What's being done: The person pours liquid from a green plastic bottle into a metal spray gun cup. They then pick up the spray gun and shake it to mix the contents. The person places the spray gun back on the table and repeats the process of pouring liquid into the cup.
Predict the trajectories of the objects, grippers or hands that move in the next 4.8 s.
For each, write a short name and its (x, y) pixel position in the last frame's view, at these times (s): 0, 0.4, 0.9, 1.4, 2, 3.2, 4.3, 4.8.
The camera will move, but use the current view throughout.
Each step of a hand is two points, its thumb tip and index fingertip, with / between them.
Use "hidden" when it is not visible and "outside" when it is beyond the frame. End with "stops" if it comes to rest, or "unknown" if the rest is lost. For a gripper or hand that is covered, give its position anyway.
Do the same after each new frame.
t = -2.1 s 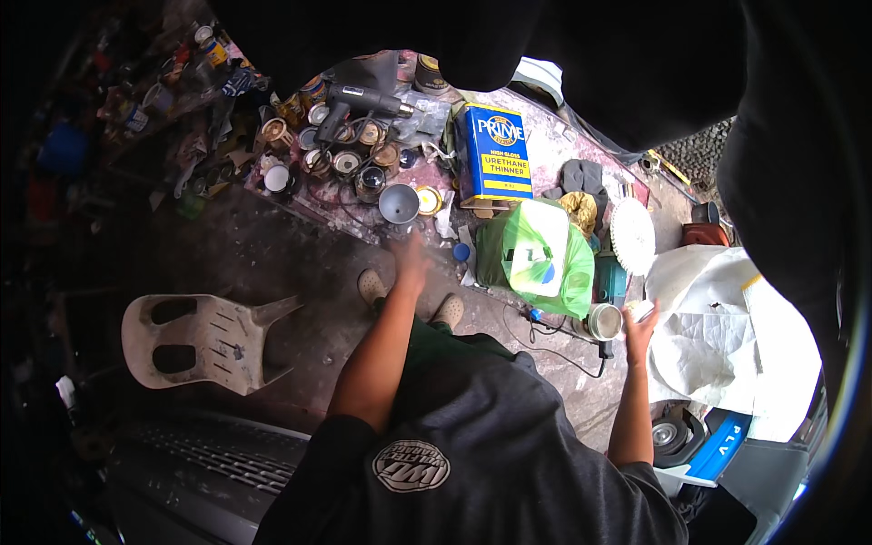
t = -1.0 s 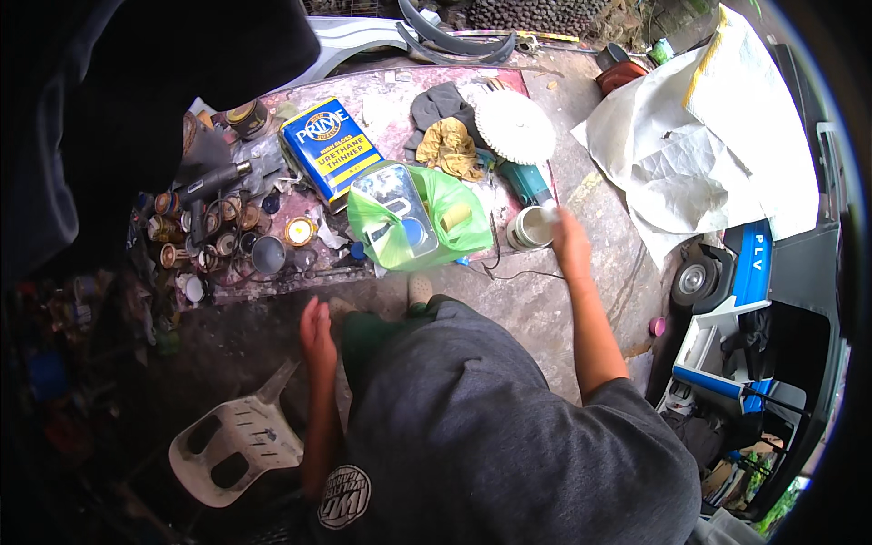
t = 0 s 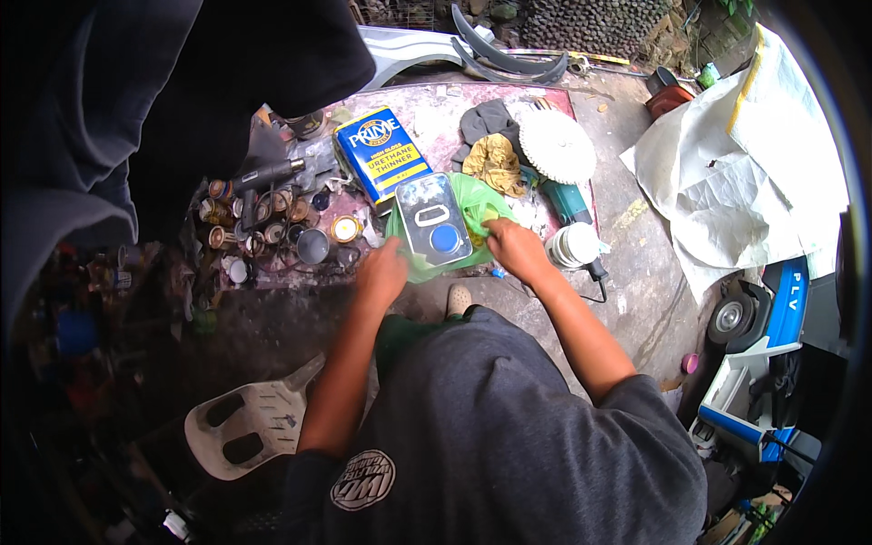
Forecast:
green plastic bag: (456, 225) (456, 229) (455, 228) (453, 229) (466, 220) (472, 237) (492, 210) (466, 269)
rectangular metal thinner can with handle: (433, 221) (433, 221) (433, 221) (433, 221) (430, 221) (451, 236) (595, 376) (579, 358)
blue screw cap: (444, 238) (444, 238) (444, 238) (444, 238) (441, 238) (468, 255) (598, 419) (578, 399)
left hand: (396, 257)/(395, 252) (404, 290)/(411, 274) (421, 287)/(413, 261) (409, 296)/(399, 270) (440, 279)/(406, 243) (439, 266)/(425, 229) (507, 240)/(530, 228) (475, 277)/(481, 242)
right hand: (491, 239)/(486, 227) (506, 224)/(504, 223) (491, 221)/(491, 204) (500, 202)/(502, 190) (443, 245)/(454, 226) (433, 198)/(440, 197) (656, 363)/(651, 376) (634, 348)/(632, 352)

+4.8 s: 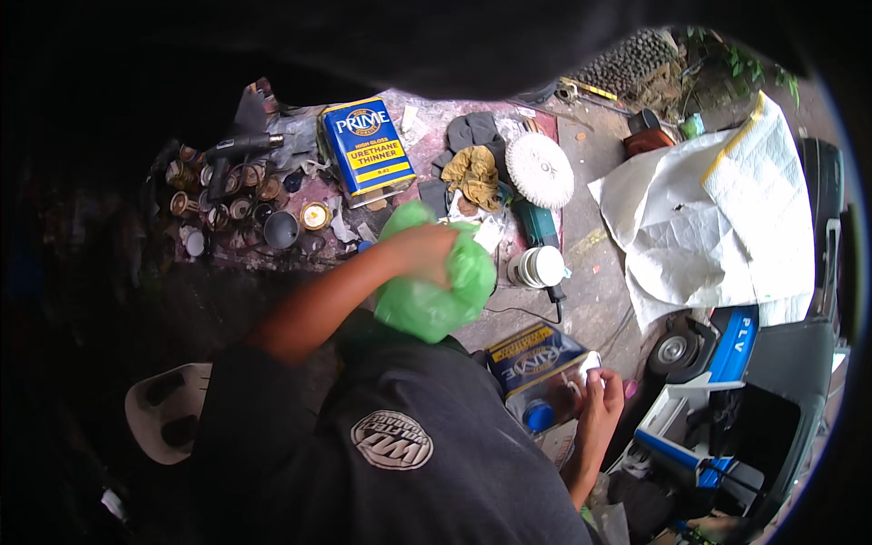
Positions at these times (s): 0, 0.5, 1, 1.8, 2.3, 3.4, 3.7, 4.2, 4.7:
green plastic bag: (433, 277) (327, 359) (279, 325) (331, 88) (344, 83) stops
rectangular metal thinner can with handle: (542, 377) (474, 297) (432, 241) (435, 245) (437, 244) (428, 227) stops
blue screw cap: (538, 416) (463, 312) (417, 245) (414, 263) (421, 259) hidden hidden hidden hidden
left hand: (443, 286)/(453, 252) (327, 374)/(330, 357) (284, 335)/(280, 320) (324, 85)/(324, 97) (424, 263)/(437, 238) (421, 246)/(424, 233) (428, 241)/(417, 225) (425, 246)/(427, 231) (429, 252)/(432, 234)
right hand: (595, 373)/(591, 376) (508, 269)/(510, 270) (450, 221)/(451, 229) (457, 244)/(457, 240) (457, 237)/(452, 229) (440, 265)/(451, 201) stops

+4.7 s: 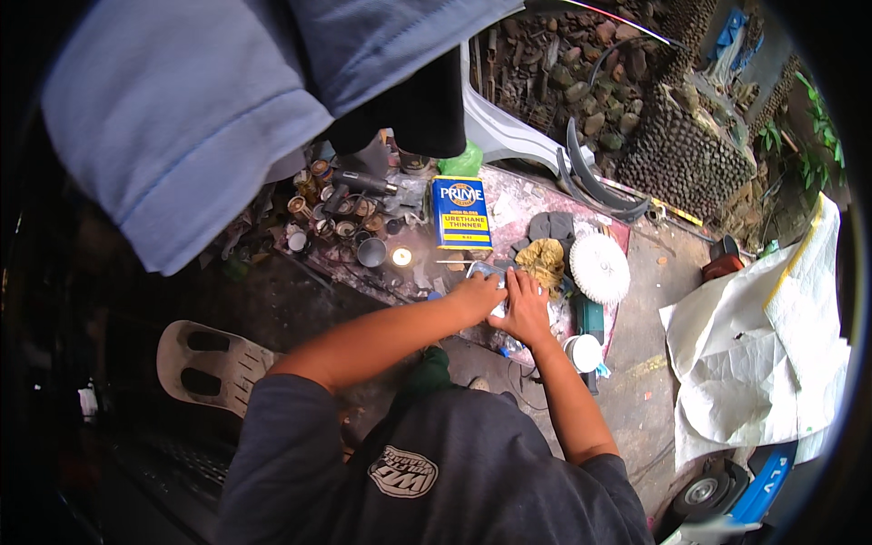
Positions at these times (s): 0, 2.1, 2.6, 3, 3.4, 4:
rectangular metal thinner can with handle: (493, 292) (503, 297) (510, 298) (515, 299) (511, 301) (514, 294)
left hand: (484, 308)/(491, 294) (466, 301)/(479, 275) (487, 297)/(501, 265) (488, 292)/(504, 278) (492, 295)/(504, 282) (500, 316)/(514, 285)
right hand: (491, 318)/(512, 270) (486, 306)/(488, 294) (482, 298)/(490, 289) (477, 305)/(487, 295) (475, 307)/(489, 295) (494, 303)/(501, 294)

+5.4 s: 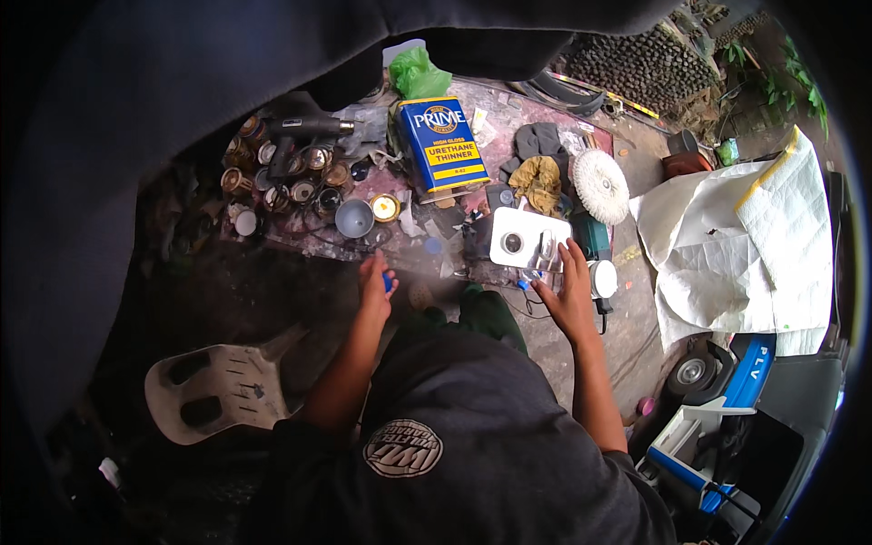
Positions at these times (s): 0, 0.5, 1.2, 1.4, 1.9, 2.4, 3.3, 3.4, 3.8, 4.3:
spray gun with metal cup: (354, 221) (354, 221) (424, 257) (415, 262) (401, 262) (390, 253) (368, 255) (367, 256) (395, 254) (402, 259)
rectangular metal thinner can with handle: (526, 240) (521, 237) (508, 242) (500, 243) (487, 246) (488, 249) (477, 248) (478, 247) (475, 240) (504, 242)
blue screw cap: (387, 282) (381, 270) hidden hidden hidden hidden hidden hidden hidden (404, 318)
left hand: (382, 250)/(382, 255) (375, 242)/(373, 245) (427, 286)/(366, 260) (417, 288)/(362, 266) (396, 281)/(350, 258) (388, 267)/(343, 236) (365, 269)/(322, 246) (364, 271)/(322, 249) (384, 274)/(349, 258) (402, 284)/(384, 272)
right hand: (539, 284)/(561, 245) (530, 272)/(529, 212) (522, 274)/(513, 218) (516, 272)/(508, 218) (500, 278)/(493, 221) (478, 269)/(471, 221) (445, 248)/(435, 217) (445, 248)/(437, 218) (488, 271)/(478, 210) (532, 271)/(520, 212)

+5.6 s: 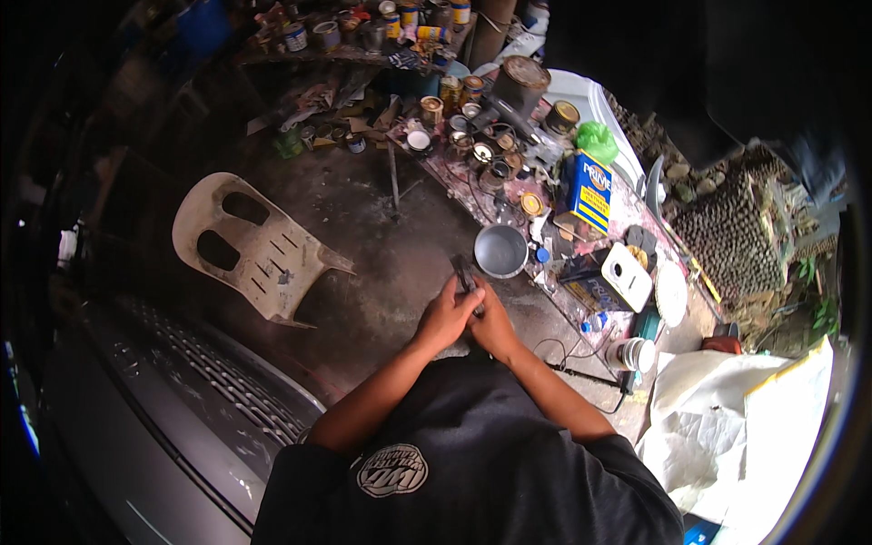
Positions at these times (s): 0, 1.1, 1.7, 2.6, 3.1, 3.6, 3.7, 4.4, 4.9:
spray gun with metal cup: (492, 258) (412, 148) (398, 70) (390, 44) (400, 56) (399, 59) (407, 59) (445, 45) (424, 19)
blue screw cap: hidden hidden hidden (268, 119) (341, 76) (399, 64) (400, 63) hidden hidden
left hand: (477, 292)/(463, 275) (325, 271)/(326, 274) (303, 185)/(305, 191) (279, 113)/(288, 114) (344, 75)/(348, 79) (390, 65)/(389, 73) (387, 70)/(387, 75) (365, 55)/(366, 66) (347, 27)/(355, 27)
right hand: (466, 313)/(472, 275) (400, 186)/(404, 178) (377, 97)/(382, 100) (356, 63)/(373, 57) (370, 66)/(386, 62) (382, 74)/(397, 62) (387, 75)/(404, 64) (410, 56)/(425, 53) (392, 32)/(401, 35)

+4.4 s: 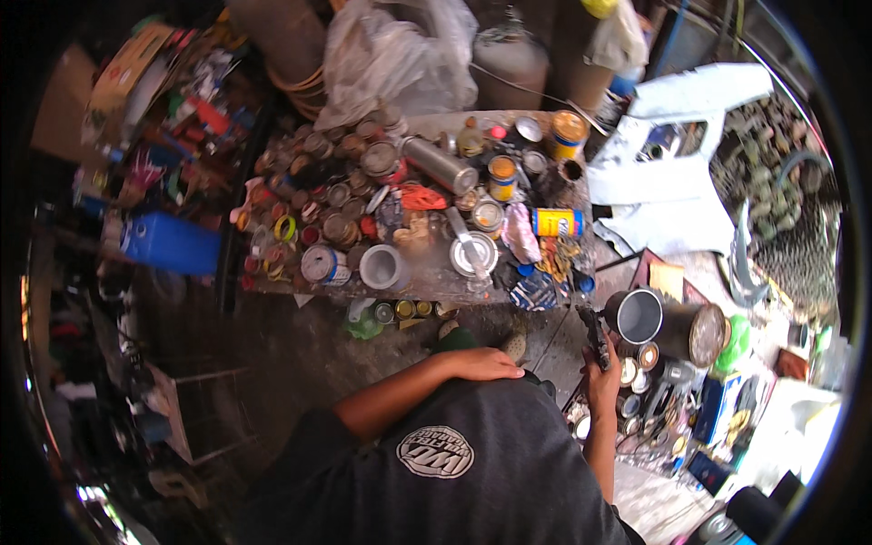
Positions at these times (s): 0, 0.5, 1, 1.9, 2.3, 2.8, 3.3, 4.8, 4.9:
spray gun with metal cup: (624, 320) (601, 297) (609, 321) (576, 295) (588, 288) (585, 304) (577, 300) (566, 305) (567, 305)
clear round plastic lid: (377, 199) (377, 199) (368, 197) (329, 197) (333, 200) (365, 243) (375, 264) hidden hidden
left hand: (517, 375)/(513, 371) (401, 207)/(413, 199) (403, 190)/(406, 189) (355, 210)/(357, 208) (343, 211)/(345, 213) (362, 254)/(359, 248) (388, 288)/(387, 274) (400, 257)/(381, 224) (410, 263)/(394, 230)
right hand: (581, 356)/(595, 333) (555, 335)/(562, 323) (562, 353)/(571, 337) (539, 337)/(552, 313) (549, 330)/(564, 309) (542, 341)/(555, 325) (535, 339)/(548, 321) (524, 347)/(542, 326) (522, 346)/(539, 324)

